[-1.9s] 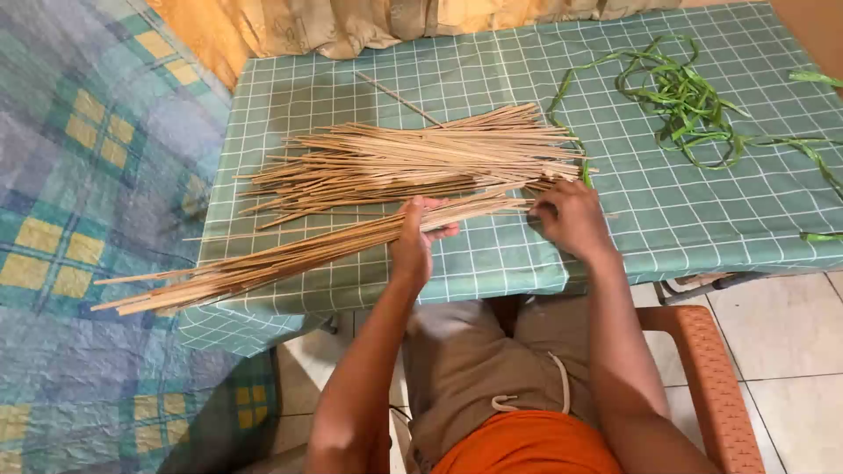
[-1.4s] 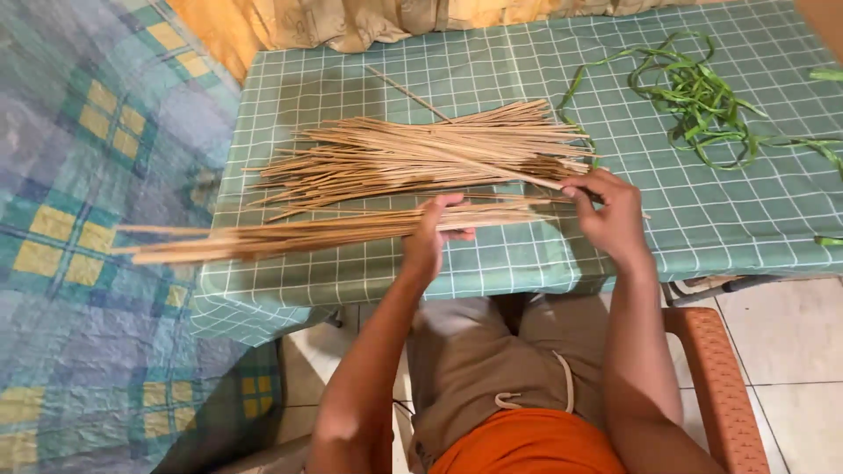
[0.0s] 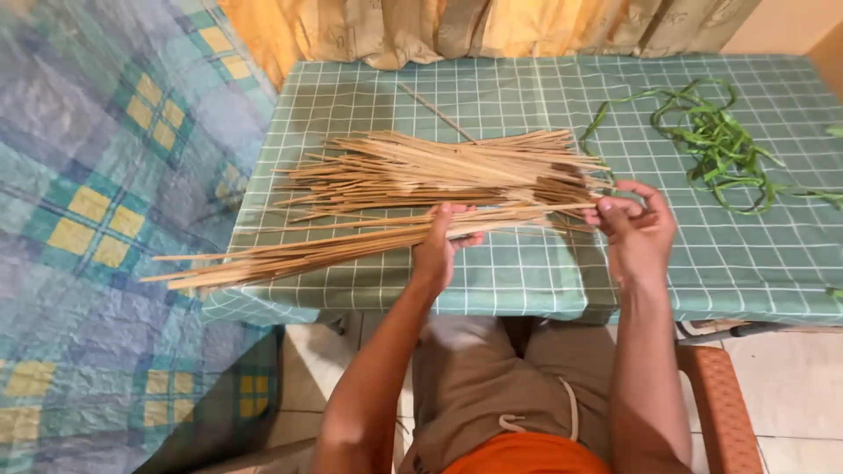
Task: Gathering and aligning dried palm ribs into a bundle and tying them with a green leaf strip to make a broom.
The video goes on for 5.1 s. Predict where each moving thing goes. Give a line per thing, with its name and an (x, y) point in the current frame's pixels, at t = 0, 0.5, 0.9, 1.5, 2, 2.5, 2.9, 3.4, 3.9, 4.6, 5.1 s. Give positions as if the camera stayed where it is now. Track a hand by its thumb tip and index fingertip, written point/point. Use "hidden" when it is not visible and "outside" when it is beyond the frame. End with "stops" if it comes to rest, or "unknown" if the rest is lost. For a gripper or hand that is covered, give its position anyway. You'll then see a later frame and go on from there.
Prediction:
bundle of dried palm ribs: (358, 244) (372, 244) (360, 251) (354, 252) (377, 258) (399, 278) (372, 250) (365, 244) (364, 242) (363, 242) (354, 244)
single dried palm rib: hidden hidden hidden hidden hidden hidden hidden hidden (503, 193) (442, 226) hidden
left hand: (445, 204)/(466, 211) (455, 206)/(472, 211) (442, 203)/(461, 206) (461, 208)/(477, 216) (466, 212)/(484, 220) (500, 237)/(517, 247) (467, 224)/(484, 213) (460, 222)/(477, 215) (468, 225)/(484, 220) (477, 217)/(491, 232) (449, 210)/(462, 220)
right hand: (605, 201)/(623, 182) (569, 203)/(567, 203) (558, 215)/(564, 206) (536, 216)/(542, 214) (526, 229)/(527, 208) (597, 212)/(571, 216) (560, 204)/(544, 204) (561, 242)/(553, 223) (599, 214)/(597, 215) (570, 222)/(579, 202) (570, 224)/(590, 186)

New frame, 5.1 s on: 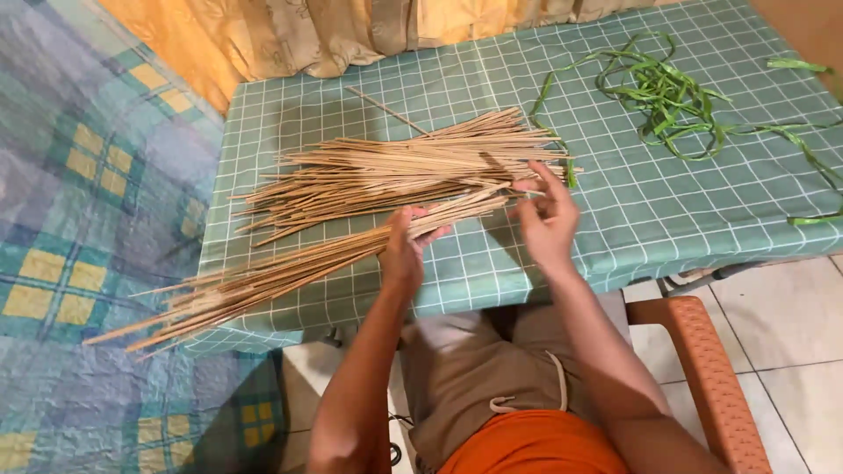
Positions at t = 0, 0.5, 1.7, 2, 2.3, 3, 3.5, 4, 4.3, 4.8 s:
bundle of dried palm ribs: (316, 259) (313, 259) (304, 280) (316, 274) (309, 278) (343, 256) (334, 246) (343, 241) stops
left hand: (405, 209)/(422, 217) (400, 207)/(419, 215) (402, 222)/(420, 233) (400, 225)/(415, 233) (406, 219)/(424, 230) (445, 215)/(451, 192) (426, 195)/(448, 206) stops
right hand: (524, 202)/(534, 162) (518, 201)/(553, 154) (524, 130)/(519, 119) (473, 136)/(463, 111) (487, 144)/(479, 139) (559, 200)/(543, 196) (579, 183)/(591, 149) (579, 211)/(630, 169) (570, 206)/(601, 160) (548, 212)/(569, 165)

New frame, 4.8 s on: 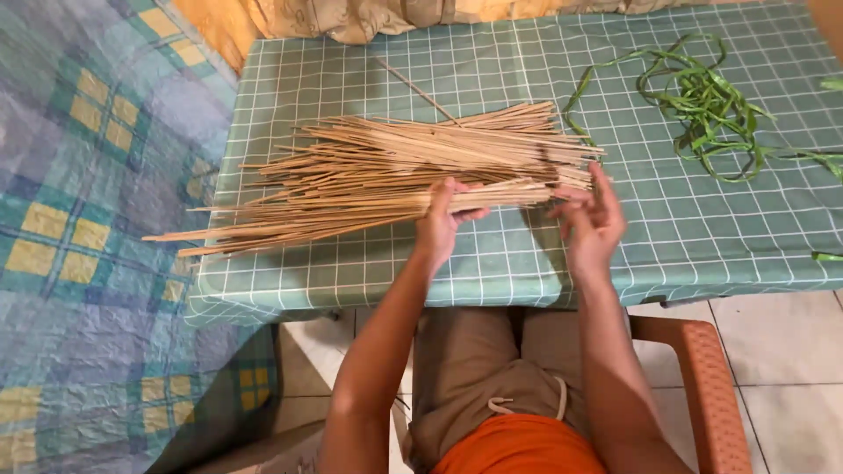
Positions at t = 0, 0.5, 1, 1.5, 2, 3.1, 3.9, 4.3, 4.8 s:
right hand: (569, 205)/(599, 161) (565, 205)/(627, 168) (554, 209)/(560, 182) (577, 203)/(567, 190) (553, 209)/(555, 208) (642, 191)/(648, 192) (595, 190)/(596, 192) (562, 208)/(564, 194) (594, 196)/(588, 195)

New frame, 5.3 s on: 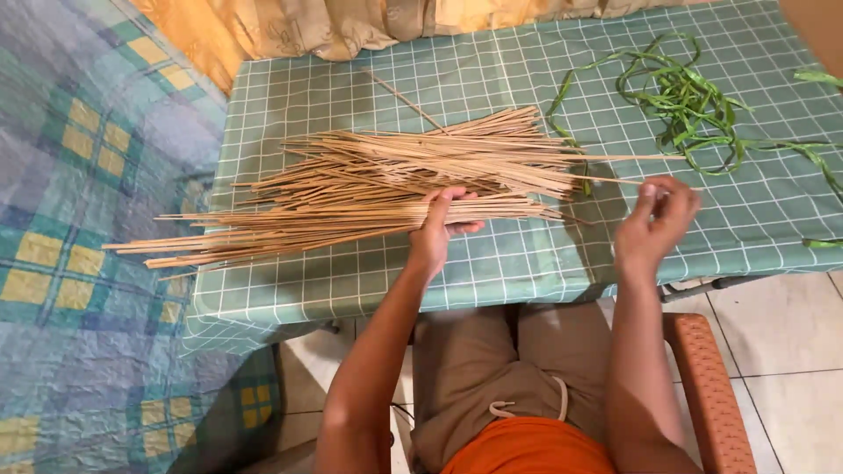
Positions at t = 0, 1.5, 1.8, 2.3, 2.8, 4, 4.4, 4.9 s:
bundle of dried palm ribs: (342, 224) (334, 229) (332, 228) (325, 232) (337, 224) (341, 220) (344, 220) (352, 216)
single dried palm rib: hidden hidden hidden hidden (533, 146) (495, 207) (488, 212) (475, 214)
right hand: (653, 186)/(649, 183) (543, 203)/(541, 192) (539, 207)/(533, 198) (541, 217)/(537, 213) (601, 194)/(594, 193) (609, 210)/(618, 205) (623, 211)/(623, 208) (589, 213)/(591, 212)

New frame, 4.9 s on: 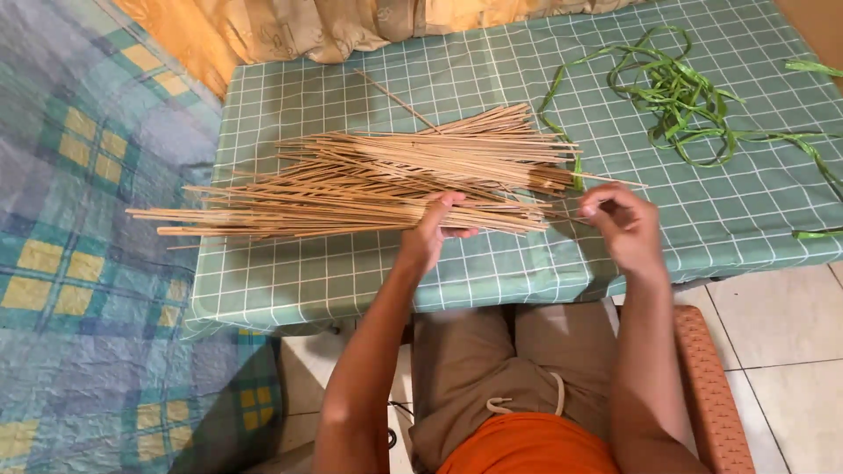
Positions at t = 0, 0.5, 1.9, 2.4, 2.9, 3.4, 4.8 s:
bundle of dried palm ribs: (345, 216) (341, 220) (344, 218) (349, 220) (328, 225) (328, 225) (336, 216)
left hand: (449, 198)/(463, 198) (449, 198)/(462, 197) (455, 201)/(467, 200) (457, 201)/(470, 201) (445, 193)/(459, 198) (434, 187)/(443, 192) (455, 192)/(465, 193)
right hand: (581, 207)/(583, 206) (567, 204)/(568, 196) (564, 190)/(571, 188) (561, 196)/(573, 194) (549, 192)/(546, 187) (539, 214)/(541, 211) (551, 204)/(546, 205)

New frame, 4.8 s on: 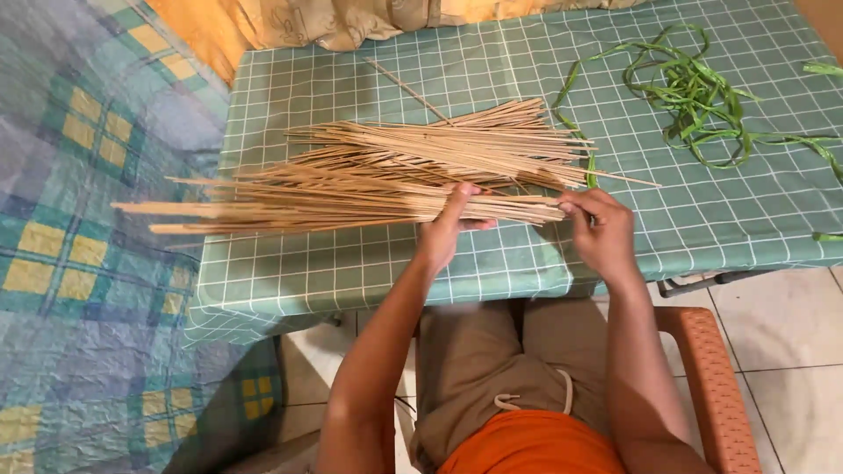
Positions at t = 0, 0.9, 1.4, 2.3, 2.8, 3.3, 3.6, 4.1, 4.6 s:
bundle of dried palm ribs: (345, 208) (350, 218) (348, 217) (346, 217) (365, 229) (343, 246) (359, 233) (368, 226) (349, 233)
left hand: (467, 187)/(477, 189) (461, 189)/(471, 192) (453, 184)/(464, 189) (460, 187)/(470, 190) (469, 190)/(485, 193) (448, 196)/(476, 193) (464, 195)/(481, 190) (448, 191)/(463, 181) (459, 201)/(475, 194)
right hand: (564, 202)/(559, 203) (565, 196)/(567, 189) (577, 195)/(588, 187) (556, 199)/(563, 193) (493, 218)/(488, 206) (539, 163)/(516, 184) (521, 163)/(513, 180) (505, 222)/(514, 148) (584, 163)/(598, 155)

